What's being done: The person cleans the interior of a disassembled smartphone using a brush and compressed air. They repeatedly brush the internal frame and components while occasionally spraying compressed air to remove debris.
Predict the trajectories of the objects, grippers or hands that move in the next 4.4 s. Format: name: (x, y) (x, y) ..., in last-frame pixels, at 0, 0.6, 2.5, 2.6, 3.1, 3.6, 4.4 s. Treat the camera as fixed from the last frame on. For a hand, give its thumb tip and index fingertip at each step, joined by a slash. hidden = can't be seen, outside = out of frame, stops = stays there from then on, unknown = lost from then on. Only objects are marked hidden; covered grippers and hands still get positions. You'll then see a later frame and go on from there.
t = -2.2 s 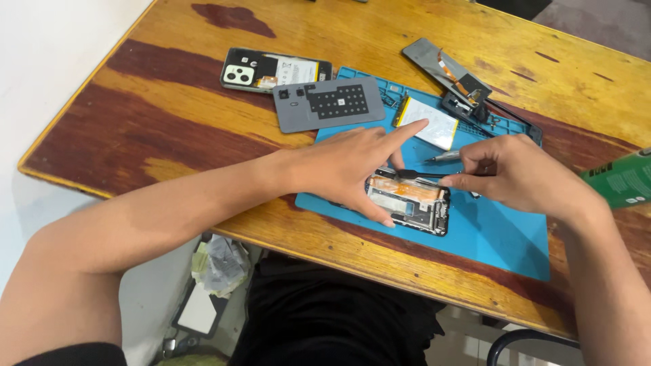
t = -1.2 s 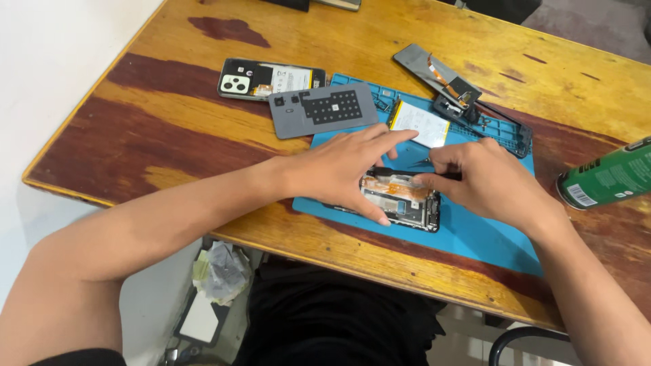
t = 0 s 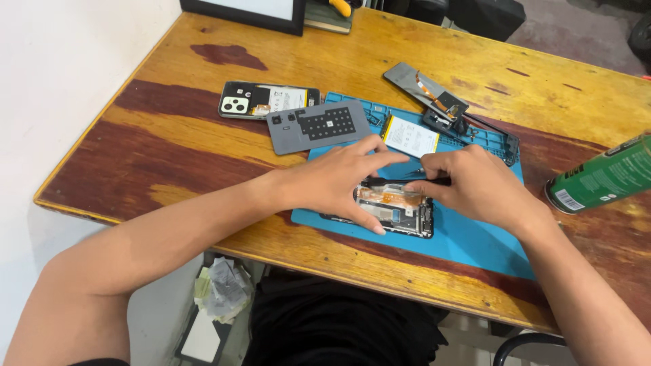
black cleaning brush: (409, 181) (449, 167) (436, 181) (436, 181) (436, 181) (436, 181) (396, 138)
green spray can with red straw: (605, 176) (605, 176) hidden (602, 167) (565, 156) (483, 161) (562, 147)
left hand: (377, 237)/(408, 161) (365, 240)/(370, 184) (369, 181)/(366, 173) (371, 179)/(367, 172) (367, 173)/(367, 172) (366, 176)/(373, 172) (368, 97)/(372, 100)
right hand: (413, 190)/(441, 185) (442, 177)/(476, 177) unknown

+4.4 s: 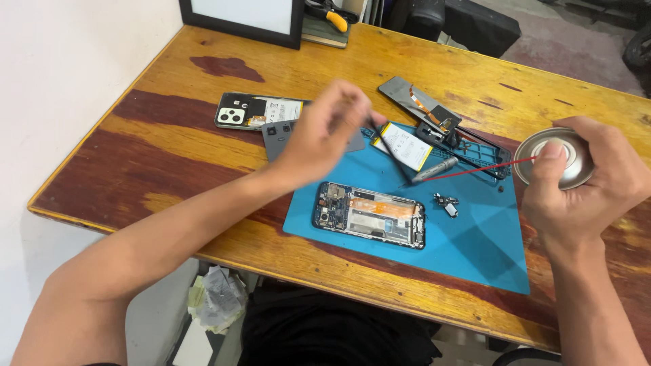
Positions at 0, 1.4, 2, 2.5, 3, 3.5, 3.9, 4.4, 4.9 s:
black cleaning brush: (388, 148) (364, 195) (365, 195) (365, 196) (365, 196) (366, 195) (373, 175) (378, 168) (379, 156)
green spray can with red straw: (554, 161) (505, 183) (509, 183) (514, 182) (521, 180) (551, 173) (602, 165) (604, 171) (609, 158)
left hand: (364, 109)/(368, 111) (373, 205)/(362, 207) (374, 206)/(362, 207) (373, 206)/(362, 206) (373, 205)/(361, 205) (374, 204)/(362, 205) (373, 183)/(378, 176) (375, 180)/(387, 153) (375, 168)/(385, 143)
right hand: (551, 153)/(560, 140) (491, 172)/(508, 156) (496, 172)/(511, 155) (503, 173)/(519, 155) (508, 174)/(525, 155) (557, 164)/(560, 141) (644, 113)/(621, 107) (641, 103)/(632, 96) (625, 107)/(643, 87)

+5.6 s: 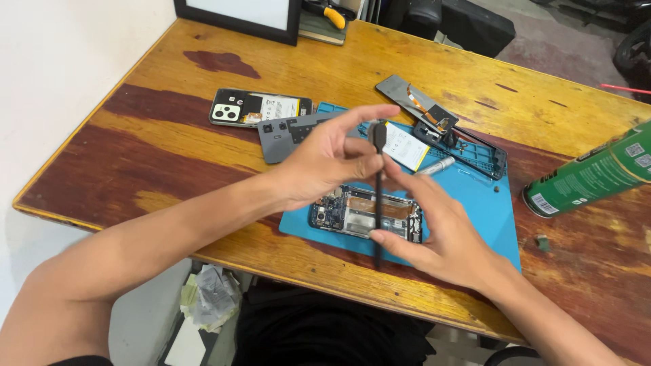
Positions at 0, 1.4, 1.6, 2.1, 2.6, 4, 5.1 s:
black cleaning brush: (378, 193) (381, 194) (393, 198) (378, 194) (395, 196) (373, 192) (385, 191)
left hand: (376, 161)/(395, 114) (334, 241)/(351, 188) (334, 240)/(352, 187) (334, 241)/(355, 183) stops
right hand: (382, 236)/(392, 164) (430, 214)/(397, 197) (419, 213)/(395, 198) (417, 209)/(392, 191) (419, 215)/(397, 200) (410, 208)/(386, 190) (417, 206)/(394, 191)

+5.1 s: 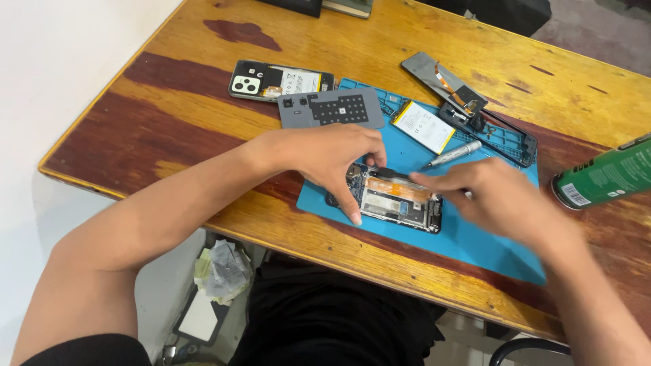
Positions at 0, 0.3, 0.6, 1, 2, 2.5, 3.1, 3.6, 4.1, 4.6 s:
black cleaning brush: (407, 177) (424, 179) (426, 175) (430, 178) (406, 176) (431, 183) (410, 178) (429, 180) (406, 173) (407, 173)
left hand: (352, 223)/(377, 167) (353, 221)/(376, 166) (353, 221)/(377, 167) (355, 222)/(379, 167) (355, 221)/(378, 166) (354, 225)/(375, 178) (359, 226)/(372, 183) (358, 226)/(367, 187) stops
right hand: (439, 194)/(416, 177) (457, 198)/(430, 181) (456, 191)/(422, 179) (455, 193)/(429, 178) (445, 191)/(416, 175) (458, 201)/(436, 185) (450, 199)/(417, 178) (452, 197)/(418, 176) (439, 186)/(414, 164) (443, 189)/(415, 170)

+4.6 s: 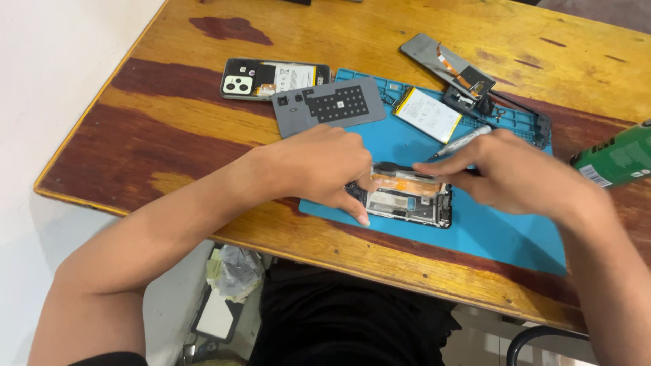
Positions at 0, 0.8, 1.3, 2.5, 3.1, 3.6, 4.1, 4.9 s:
black cleaning brush: (410, 170) (425, 170) (448, 176) (430, 168) (440, 173) (434, 172) (413, 169) (425, 171)
right hand: (449, 185)/(418, 166) (458, 186)/(433, 168) (467, 191)/(449, 176) (478, 179)/(446, 165) (480, 188)/(445, 174) (479, 183)/(448, 168) (454, 180)/(432, 166) (468, 181)/(440, 169)

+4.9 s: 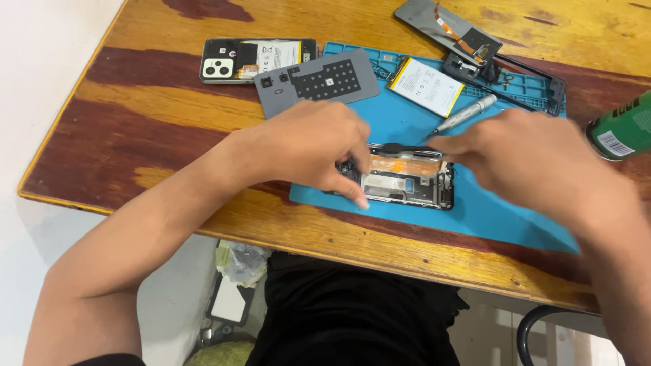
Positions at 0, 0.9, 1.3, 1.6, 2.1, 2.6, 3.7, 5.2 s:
black cleaning brush: (423, 149) (457, 153) (415, 149) (411, 150) (412, 151) (438, 150) (476, 102) (506, 102)
silver pen-shaped precision tool: (465, 114) (465, 114) (465, 114) (465, 114) (465, 114) (465, 114) (465, 114) (425, 146)
left hand: (355, 211)/(360, 165) (367, 208)/(378, 137) (366, 207)/(376, 137) (365, 210)/(373, 137) (364, 209)/(372, 137) (364, 209)/(368, 139) (363, 213)/(377, 139) (366, 212)/(370, 141)
right hand: (470, 158)/(440, 146) (484, 160)/(497, 165) (443, 155)/(446, 153) (444, 155)/(451, 159) (444, 154)/(467, 166) (455, 157)/(484, 172) (486, 111)/(498, 126) (442, 153)/(435, 138)

